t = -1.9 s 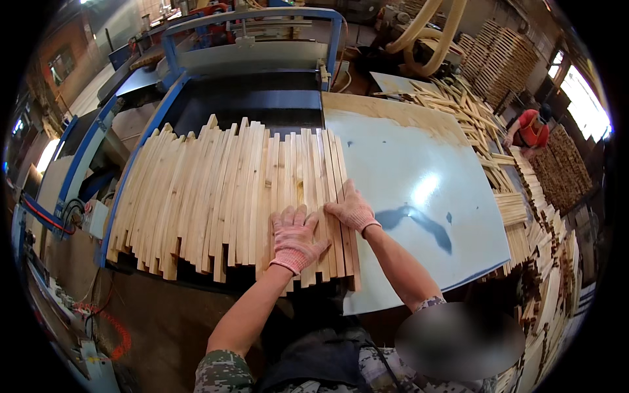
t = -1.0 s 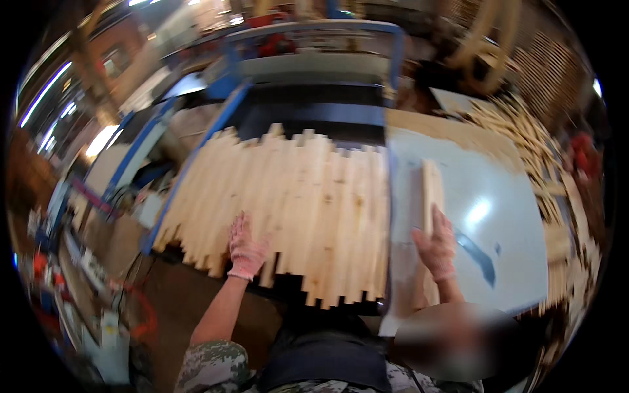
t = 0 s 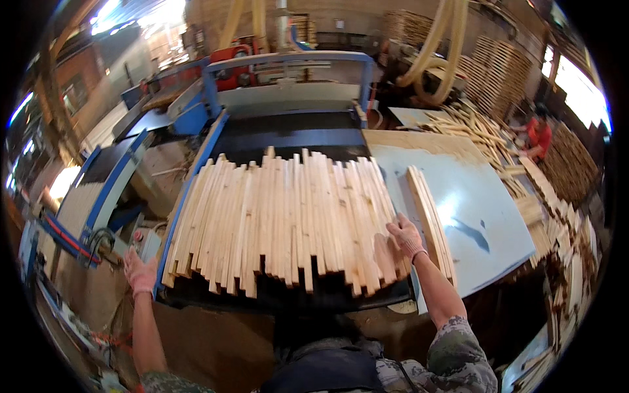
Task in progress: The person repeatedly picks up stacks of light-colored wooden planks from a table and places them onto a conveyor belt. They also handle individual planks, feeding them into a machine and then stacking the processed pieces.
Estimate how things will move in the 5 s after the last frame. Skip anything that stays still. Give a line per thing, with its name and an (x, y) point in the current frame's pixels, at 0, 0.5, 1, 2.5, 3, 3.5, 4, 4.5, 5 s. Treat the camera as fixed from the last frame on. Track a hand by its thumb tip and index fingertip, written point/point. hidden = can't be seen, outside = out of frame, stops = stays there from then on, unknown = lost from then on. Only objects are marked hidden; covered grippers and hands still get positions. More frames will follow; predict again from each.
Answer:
left hand: (151, 260)/(131, 247) (298, 313)/(309, 312) (355, 348)/(353, 343) (515, 325)/(508, 323) (529, 309)/(522, 311) (554, 295)/(549, 296) (563, 288)/(557, 284) (561, 289)/(555, 281) (563, 289)/(557, 278)
right hand: (390, 224)/(398, 217) (387, 255)/(392, 246) (401, 365)/(402, 365) (461, 391)/(461, 392) (520, 340)/(517, 342) (575, 297)/(574, 302) (577, 290)/(578, 294) (575, 301)/(573, 308) (570, 308)/(565, 315)

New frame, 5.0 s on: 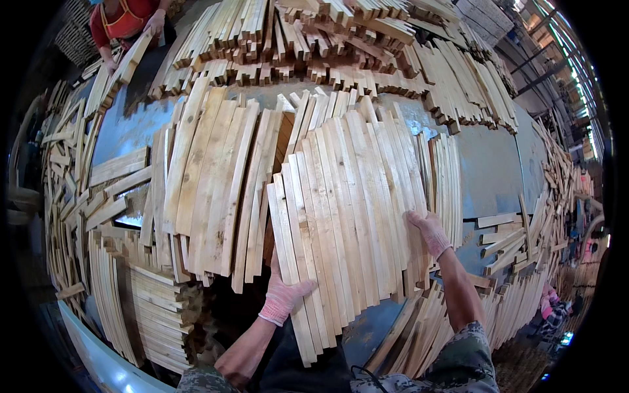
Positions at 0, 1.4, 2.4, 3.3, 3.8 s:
second batch of light wooden planks: (344, 221) outside (139, 392) stops
left hand: (317, 283)/(282, 244) outside outside stops
right hand: (409, 213)/(410, 216) (133, 388)/(133, 374) (124, 372)/(124, 363) stops

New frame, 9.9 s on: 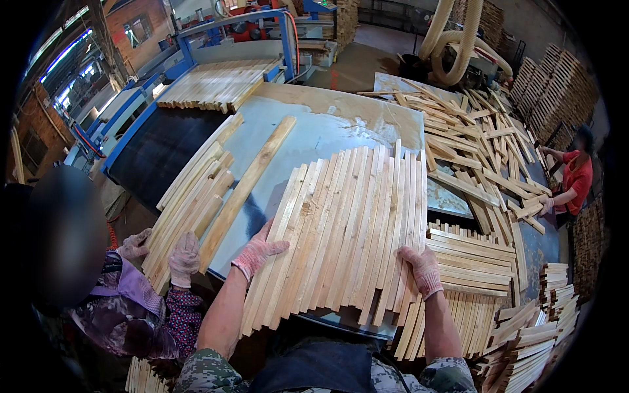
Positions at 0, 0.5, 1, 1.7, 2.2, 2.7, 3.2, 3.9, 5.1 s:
second batch of light wooden planks: (343, 237) (343, 237) (342, 237) (344, 236) (344, 237) (343, 237) (343, 236) (343, 237) (344, 202)
left hand: (290, 247)/(280, 219) (290, 246)/(279, 217) (290, 246)/(280, 217) (289, 246)/(281, 218) (289, 246)/(281, 217) (288, 246)/(280, 218) (289, 245)/(279, 219) (291, 245)/(281, 218) (302, 202)/(292, 194)
right hand: (404, 249)/(405, 246) (404, 249)/(405, 244) (404, 248)/(406, 245) (404, 249)/(406, 244) (404, 248)/(406, 244) (404, 249)/(405, 245) (403, 249)/(406, 245) (404, 249)/(405, 246) (397, 215)/(420, 209)

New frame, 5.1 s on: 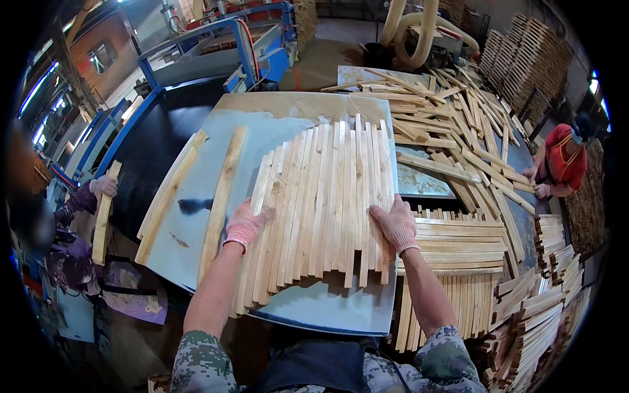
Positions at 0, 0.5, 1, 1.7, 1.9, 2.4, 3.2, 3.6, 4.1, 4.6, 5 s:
second batch of light wooden planks: (316, 204) (317, 204) (323, 202) (320, 201) (326, 203) (313, 206) (316, 208) (316, 207) (315, 207) (303, 193) (284, 201)
single wide wooden plank: (221, 201) (224, 200) (199, 148) (169, 132) (220, 183) (238, 193) (238, 208) (238, 215) (227, 211) (261, 188) (369, 210)
left hand: (274, 211)/(264, 204) (230, 215)/(211, 205) (194, 185)/(192, 172) (197, 134)/(192, 125) (220, 172)/(217, 160) (232, 178)/(233, 165) (233, 180)/(237, 177) (240, 211)/(241, 198) (227, 226)/(224, 203) (252, 207)/(246, 180) (363, 241)/(353, 212)
right hand: (372, 210)/(396, 199) (374, 210)/(395, 201) (371, 210)/(395, 201) (368, 208)/(392, 200) (371, 209)/(393, 200) (374, 207)/(394, 198) (376, 207)/(395, 197) (375, 207)/(395, 198) (375, 209)/(395, 200) (349, 207)/(369, 194) (365, 200)/(376, 187)

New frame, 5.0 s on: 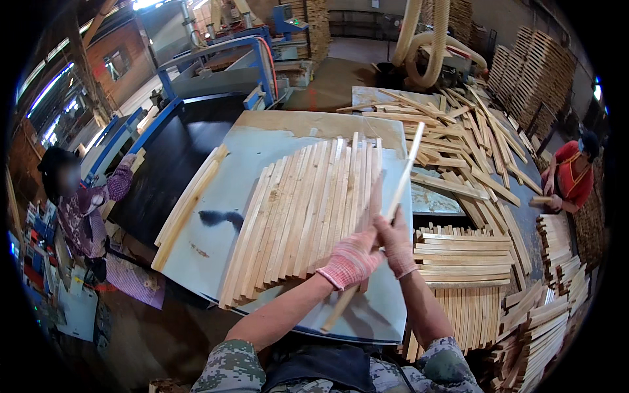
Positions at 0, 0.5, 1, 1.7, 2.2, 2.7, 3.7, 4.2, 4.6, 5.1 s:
single wide wooden plank: (387, 224) (382, 224) (388, 231) (391, 245) (391, 245) (396, 245) (396, 244) (394, 246) (395, 247) (394, 253)
left hand: (381, 253)/(371, 227) (247, 247)/(232, 231) (239, 268)/(233, 254) (240, 267)/(238, 257) (240, 268)/(238, 258) (241, 269)/(239, 257) (245, 269)/(242, 255) (242, 270)/(240, 256) (240, 269)/(241, 257) (248, 267)/(246, 246)
right hand: (382, 216)/(391, 204) (384, 218)/(391, 212) (386, 221)/(390, 228) (390, 217)/(396, 226) (388, 216)/(397, 228) (392, 215)/(401, 226) (393, 216)/(401, 228) (390, 217)/(400, 228) (390, 218)/(401, 230) (390, 224)/(397, 233)

